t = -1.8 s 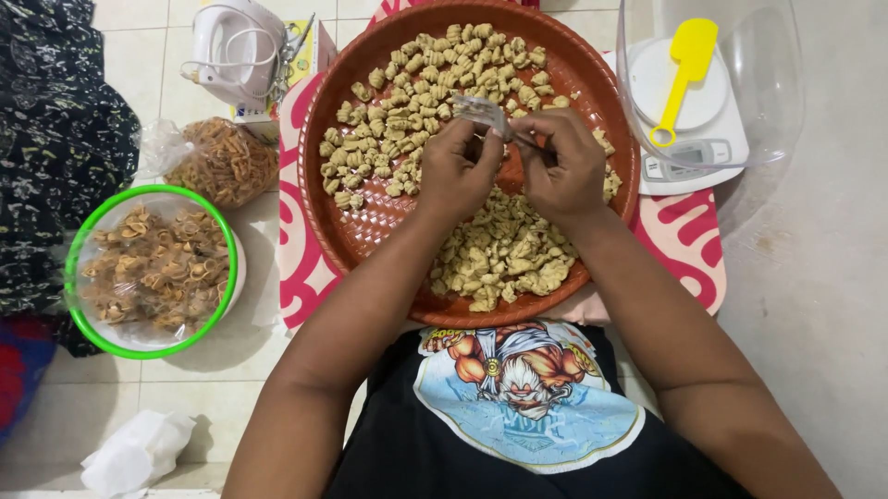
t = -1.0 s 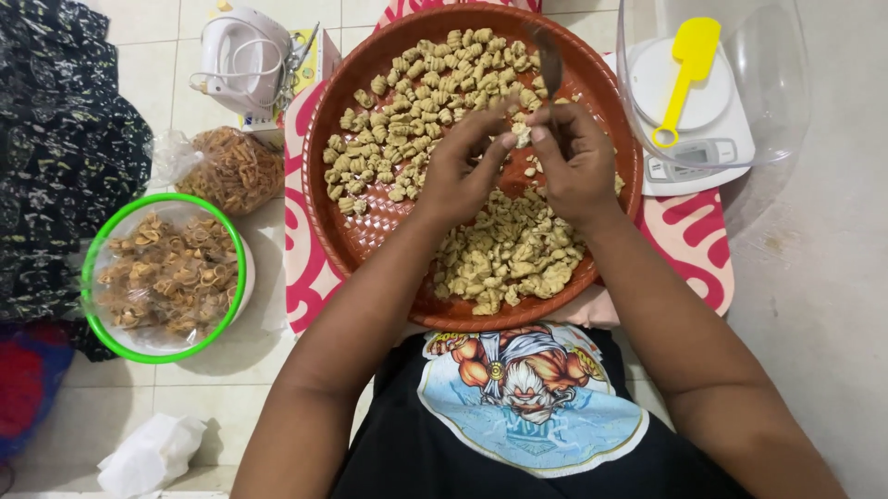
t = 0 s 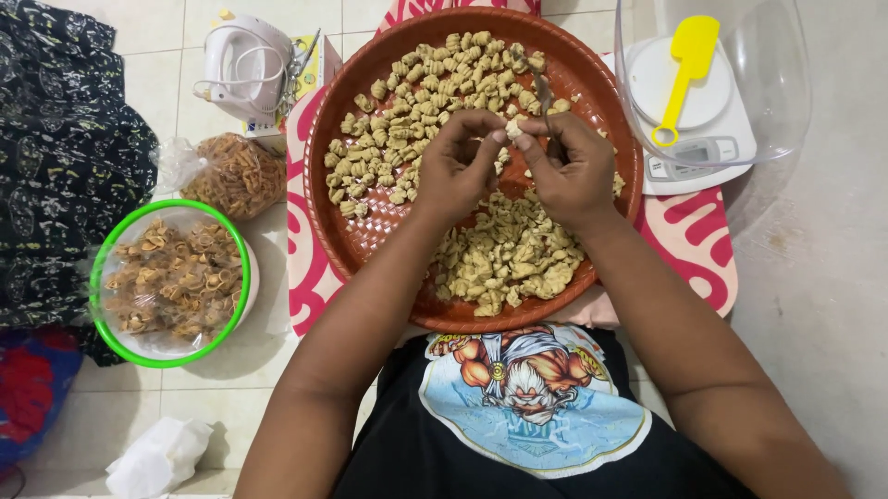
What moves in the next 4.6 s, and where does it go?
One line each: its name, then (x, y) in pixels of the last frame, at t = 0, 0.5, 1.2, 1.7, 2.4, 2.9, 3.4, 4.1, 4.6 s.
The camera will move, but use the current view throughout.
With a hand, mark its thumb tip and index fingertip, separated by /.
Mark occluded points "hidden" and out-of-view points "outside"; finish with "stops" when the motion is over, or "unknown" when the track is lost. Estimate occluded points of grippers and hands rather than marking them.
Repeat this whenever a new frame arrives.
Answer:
metal fork: (545, 111) (523, 107) (542, 91) (541, 98) (537, 98) (530, 105) (535, 96) (542, 99) (543, 102)
right hand: (520, 137)/(522, 126) (527, 129)/(526, 122) stops

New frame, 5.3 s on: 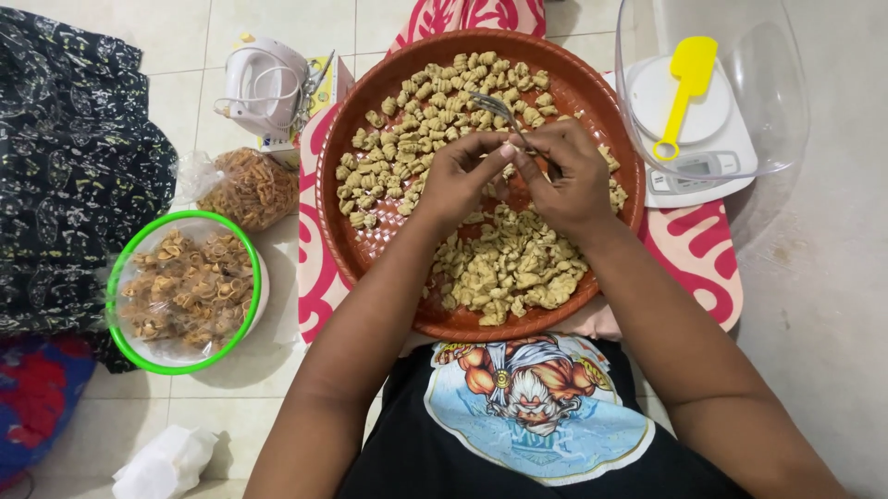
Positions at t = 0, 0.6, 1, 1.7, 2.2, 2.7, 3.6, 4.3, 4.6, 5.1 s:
metal fork: (519, 132) (513, 139) (539, 137) (573, 133) (563, 138) (557, 131) (503, 147) (508, 135) (503, 136) (518, 150)
small piece of dough: (511, 161) (526, 152) (527, 159) (545, 178) (522, 151) (514, 145) (482, 122) (481, 118) (478, 121) (494, 133)
left hand: (507, 149)/(511, 141) (510, 150)/(509, 166) (525, 170)/(529, 143) (498, 147)/(507, 152) (508, 160)/(515, 140) (492, 144)/(499, 143) (461, 123)/(476, 109) (470, 135)/(476, 112) (464, 138)/(468, 115) (487, 144)/(506, 148)
right hand: (513, 149)/(513, 136) (519, 150)/(518, 155) (535, 145)/(533, 185) (520, 158)/(534, 133) (524, 148)/(528, 140) (555, 139)/(525, 146) (522, 162)/(498, 129) (520, 162)/(489, 121) (517, 163)/(485, 121) (529, 152)/(504, 165)

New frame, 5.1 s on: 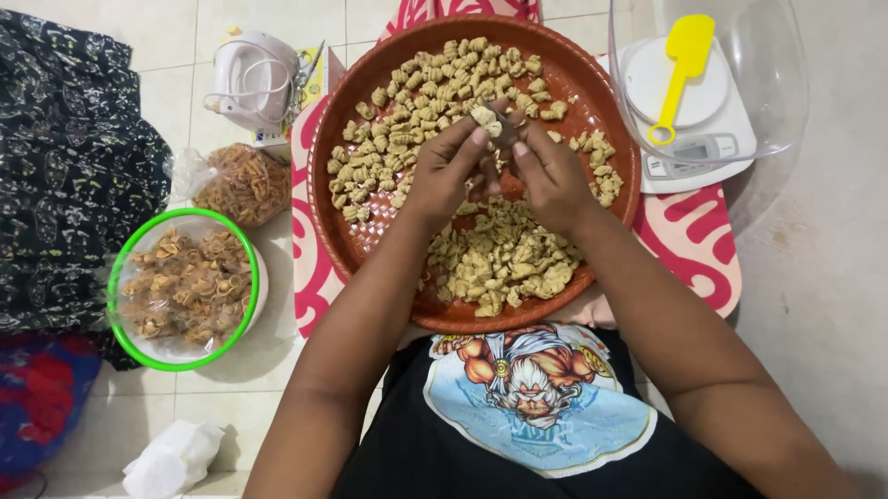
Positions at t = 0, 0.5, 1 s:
metal fork: (511, 137) (502, 148) (499, 152)
small piece of dough: (486, 121) (482, 132) (480, 139)
left hand: (479, 132)/(499, 136) (465, 125)/(509, 128) (461, 121)/(509, 142)
right hand: (522, 139)/(496, 153) (514, 152)/(488, 141) (504, 164)/(488, 165)

